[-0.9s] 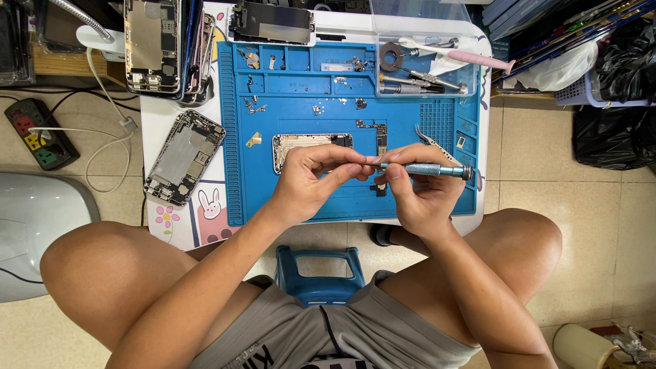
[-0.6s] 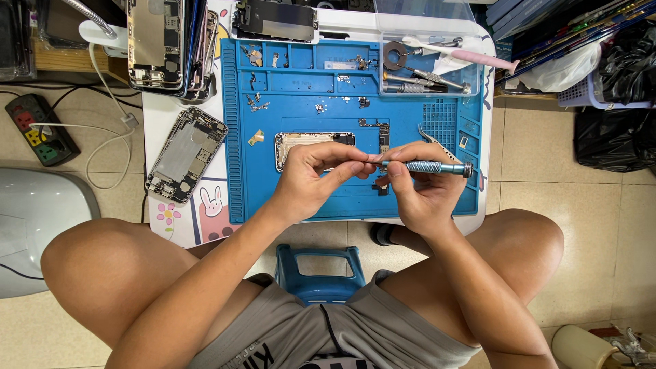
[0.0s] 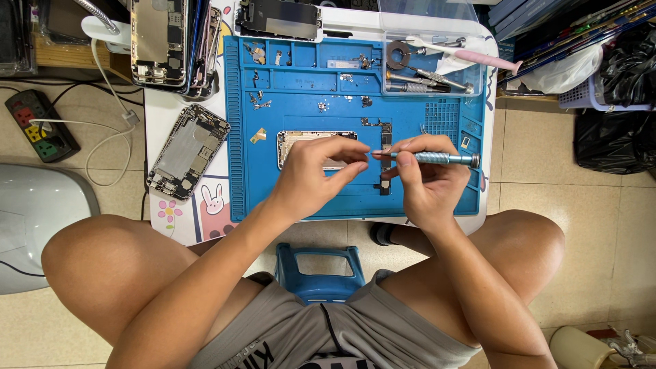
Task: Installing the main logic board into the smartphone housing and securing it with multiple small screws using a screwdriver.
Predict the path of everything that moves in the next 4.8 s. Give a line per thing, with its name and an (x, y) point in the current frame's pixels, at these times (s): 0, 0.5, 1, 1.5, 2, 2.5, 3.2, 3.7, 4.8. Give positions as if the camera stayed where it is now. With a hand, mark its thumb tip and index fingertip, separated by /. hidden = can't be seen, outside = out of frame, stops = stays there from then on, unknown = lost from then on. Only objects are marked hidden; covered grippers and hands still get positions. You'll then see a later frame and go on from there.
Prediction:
blue metal precision screwdriver: (433, 158) (393, 140) (385, 143) (382, 144) (377, 148) (368, 144) stops
left hand: (363, 164)/(373, 150) (341, 172)/(346, 151) stops
right hand: (399, 151)/(403, 150) (374, 142)/(376, 143) (366, 146)/(369, 147) (364, 147)/(367, 148) (359, 148)/(360, 146) (355, 149)/(368, 125) (355, 142)/(353, 136) (365, 141)/(359, 137) (362, 139)/(356, 135)

